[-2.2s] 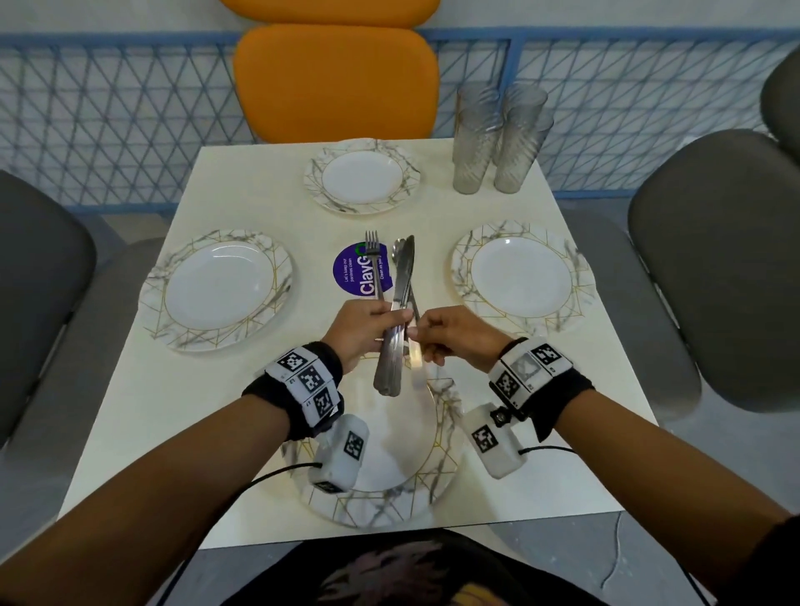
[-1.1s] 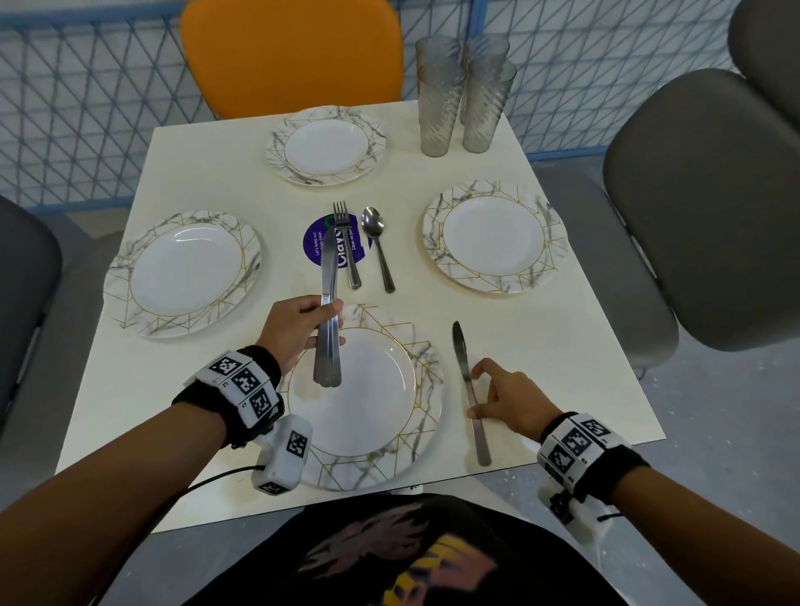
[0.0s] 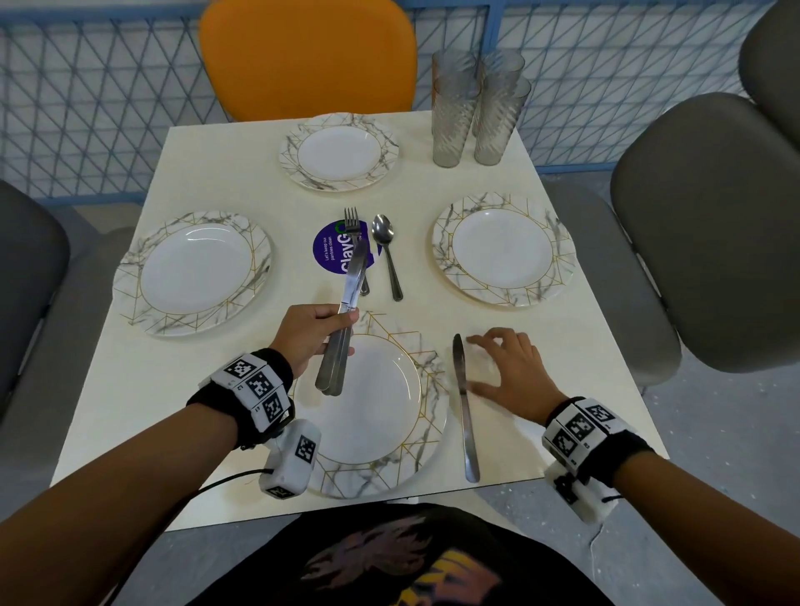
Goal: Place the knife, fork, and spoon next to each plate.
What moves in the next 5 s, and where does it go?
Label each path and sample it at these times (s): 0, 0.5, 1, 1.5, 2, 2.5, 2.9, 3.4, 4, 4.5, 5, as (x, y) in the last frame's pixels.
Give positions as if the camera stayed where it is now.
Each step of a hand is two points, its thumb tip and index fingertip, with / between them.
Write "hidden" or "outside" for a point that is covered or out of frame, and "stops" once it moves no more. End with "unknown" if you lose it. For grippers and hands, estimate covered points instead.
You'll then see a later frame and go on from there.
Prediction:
silver table knife: hidden hidden (211, 345) (194, 357) (195, 356) (174, 349) stops
silver table knife: hidden hidden hidden hidden hidden hidden hidden hidden (239, 205) (230, 158) (229, 178)
silver table knife (initially a bunch): (345, 317) (307, 315) (92, 335) (19, 357) (11, 352) outside (13, 356) (99, 308) (174, 188) (142, 145) (135, 165)
left hand: (358, 312)/(360, 316) (318, 311)/(323, 311) (106, 327)/(114, 327) (33, 352)/(43, 352) (26, 344)/(36, 342) (0, 345)/(16, 345) (16, 342)/(37, 341) (102, 298)/(118, 301) (177, 194)/(190, 203) (136, 144)/(143, 147) (133, 165)/(138, 167)
right hand: (464, 387)/(469, 339) (311, 306)/(316, 309) (214, 341)/(205, 343) (199, 367)/(189, 371) (158, 395)/(159, 364) (129, 384)/(133, 350) (123, 383)/(128, 352) (122, 284)/(130, 281) (255, 169)/(250, 166) (243, 160)/(237, 155) (254, 190)/(253, 187)

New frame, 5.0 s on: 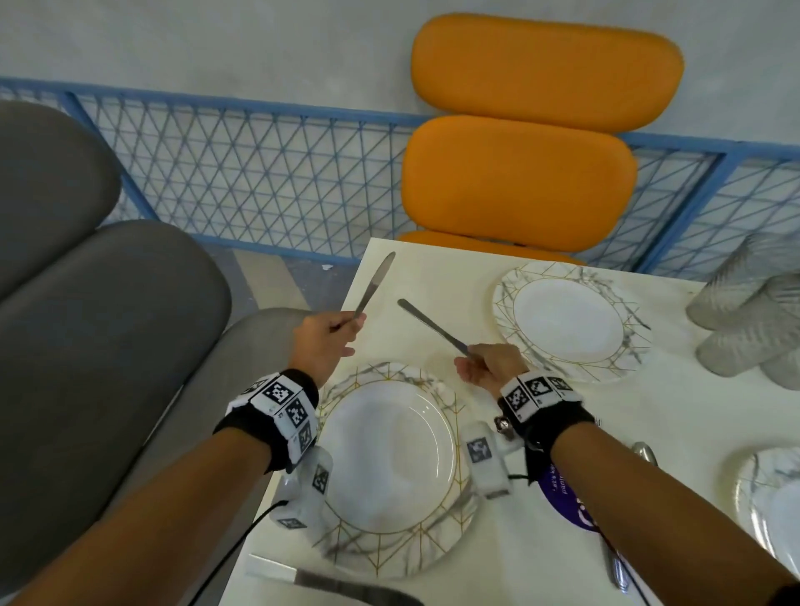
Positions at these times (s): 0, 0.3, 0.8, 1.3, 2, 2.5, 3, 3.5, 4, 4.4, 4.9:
silver table knife: (440, 330) (434, 325) (457, 315) (461, 305) (483, 295) stops
silver table knife (initially a bunch): (359, 311) (350, 316) (338, 326) (343, 322) (357, 329) (362, 332) (472, 390) (701, 467) (797, 430) (790, 430) (791, 425)
left hand: (359, 314)/(358, 310) (350, 325)/(352, 324) (342, 337)/(347, 343) (345, 333)/(353, 335) (356, 336)/(366, 338) (365, 337)/(372, 337) (469, 382)/(472, 394) (622, 421)/(625, 432) (712, 443)/(722, 451) (630, 449)/(639, 455) (678, 506)/(638, 486)
right hand: (469, 355)/(470, 353) (455, 329)/(435, 317) (466, 305)/(446, 289) (452, 304)/(457, 284) (474, 292)/(481, 276) (469, 287)/(467, 261) (464, 448)/(476, 419) (721, 512)/(691, 460) outside/(788, 426) outside/(798, 420) outside/(788, 425)

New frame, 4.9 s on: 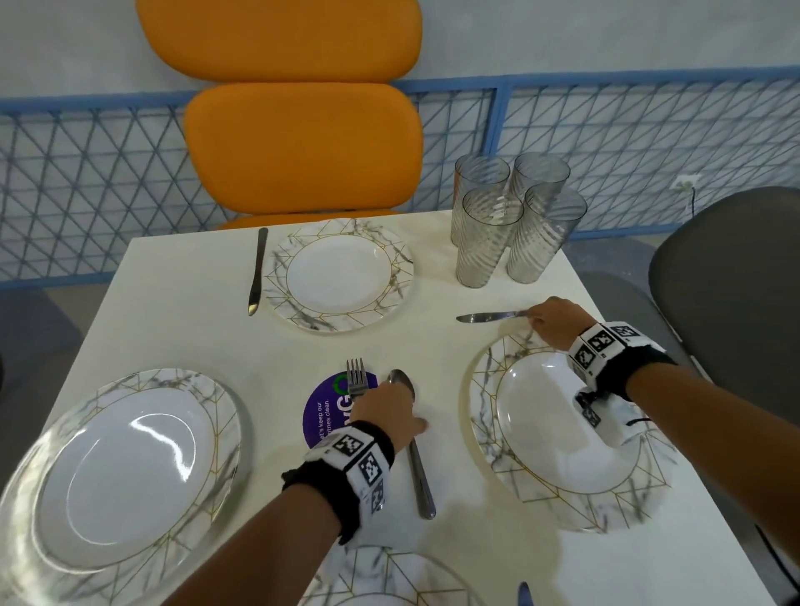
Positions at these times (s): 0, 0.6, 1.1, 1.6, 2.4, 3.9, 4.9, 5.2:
silver table knife (initially a bunch): (508, 315) (535, 318) (528, 318) stops
silver spoon: hidden hidden hidden (446, 357) (519, 301) (532, 300) stops
silver spoon (initially a bunch): (412, 445) (405, 418) (406, 398) (426, 353) (381, 353) (391, 412) (321, 578) (329, 597)
left hand: (424, 416)/(399, 410) (411, 403)/(397, 415) (407, 379)/(403, 405) (431, 337)/(435, 346) (383, 336)/(385, 348) (394, 394)/(401, 407) (342, 572)/(344, 571) (353, 582)/(349, 592)
right hand: (535, 313)/(525, 314) (546, 320)/(541, 327) (520, 318)/(519, 312) (450, 360)/(441, 348) (545, 302)/(525, 289) (411, 401)/(413, 407) outside outside

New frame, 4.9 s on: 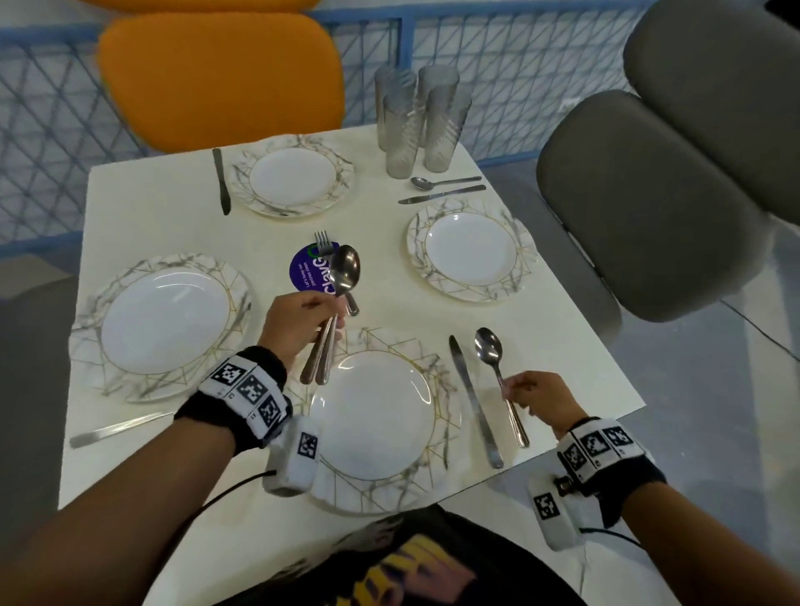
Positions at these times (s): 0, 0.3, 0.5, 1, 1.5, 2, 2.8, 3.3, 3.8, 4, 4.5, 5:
silver spoon: hidden hidden hidden hidden hidden (290, 351) (201, 435) (168, 442) (177, 436) stops
silver spoon (initially a bunch): (331, 312) (339, 320) (339, 326) (339, 326) (354, 322) (264, 341) (37, 408) (22, 417) (14, 414) (14, 414) (6, 416) (17, 414)
left hand: (344, 301)/(344, 305) (351, 306)/(349, 313) (351, 312)/(349, 318) (350, 313)/(347, 315) (363, 306)/(363, 311) (276, 329)/(281, 333) (42, 409)/(48, 404) (15, 418)/(25, 413) (7, 421)/(19, 410) (5, 422)/(20, 410) outside/(10, 413) (12, 422)/(16, 412)
right hand: (505, 394)/(501, 389) (507, 403)/(507, 405) (508, 402)/(515, 409) (503, 400)/(517, 408) (426, 331)/(423, 334) (287, 352)/(283, 356) (167, 455)/(151, 457) (142, 442)/(128, 452) (162, 474)/(133, 447) (154, 475)/(125, 446) stops

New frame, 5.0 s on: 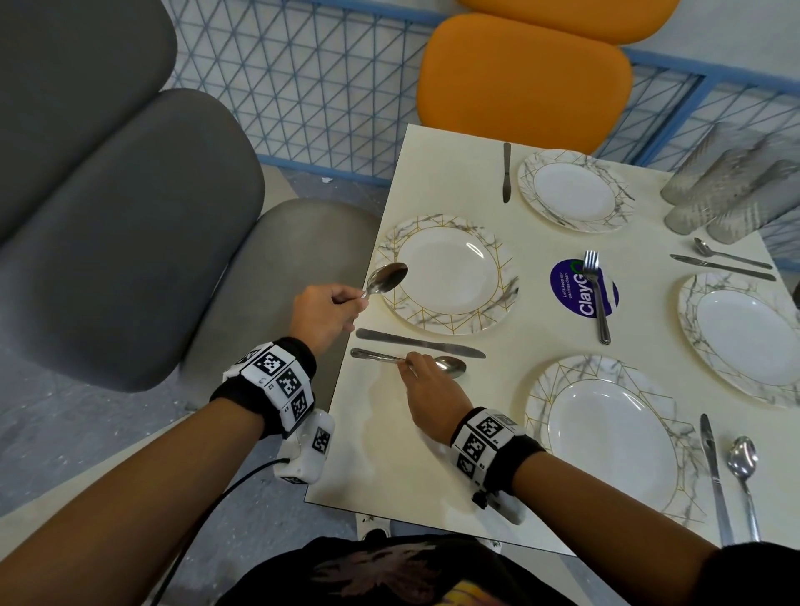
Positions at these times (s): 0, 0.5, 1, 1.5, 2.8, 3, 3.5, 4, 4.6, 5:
silver spoon (initially a bunch): (366, 294) (383, 288) (471, 284) (521, 267) (493, 165) (492, 168) (491, 164) stops
left hand: (364, 298)/(363, 292) (381, 291)/(383, 290) (465, 283)/(470, 286) (524, 268)/(517, 271) (425, 174)/(429, 177) (413, 172)/(417, 176) (397, 183)/(403, 184) (401, 183)/(406, 187) (404, 188)/(409, 190) (471, 223)/(487, 218)
right hand: (413, 386)/(400, 355) (415, 343)/(405, 324) (488, 315)/(475, 300) (532, 281)/(532, 262) (488, 178)/(502, 184) (502, 163)/(493, 152) (506, 167)/(487, 157) (497, 171)/(490, 159) (501, 166)/(496, 151) (584, 224)/(582, 227)

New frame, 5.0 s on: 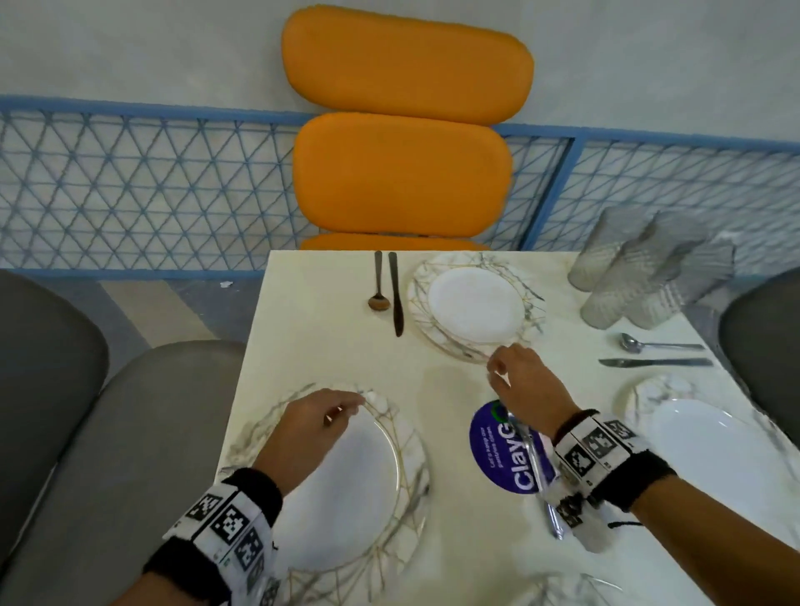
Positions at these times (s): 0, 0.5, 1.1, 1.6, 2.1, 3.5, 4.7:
bunch of silver forks: (535, 469) (510, 468) (563, 475) (590, 493) (467, 385) (431, 331) (417, 332)
silver fork: hidden hidden hidden hidden (574, 407) (557, 329) (549, 284)
left hand: (345, 410)/(365, 401) (484, 492)/(494, 502) (619, 490)/(618, 501) (649, 509)/(642, 513) (512, 381)/(507, 391) (458, 317)/(452, 334) (443, 317)/(437, 331)
right hand: (493, 372)/(492, 372) (521, 479)/(539, 494) (596, 507)/(616, 508) (645, 526)/(660, 530) (599, 395)/(575, 390) (563, 345)/(567, 334) (555, 308)/(549, 297)

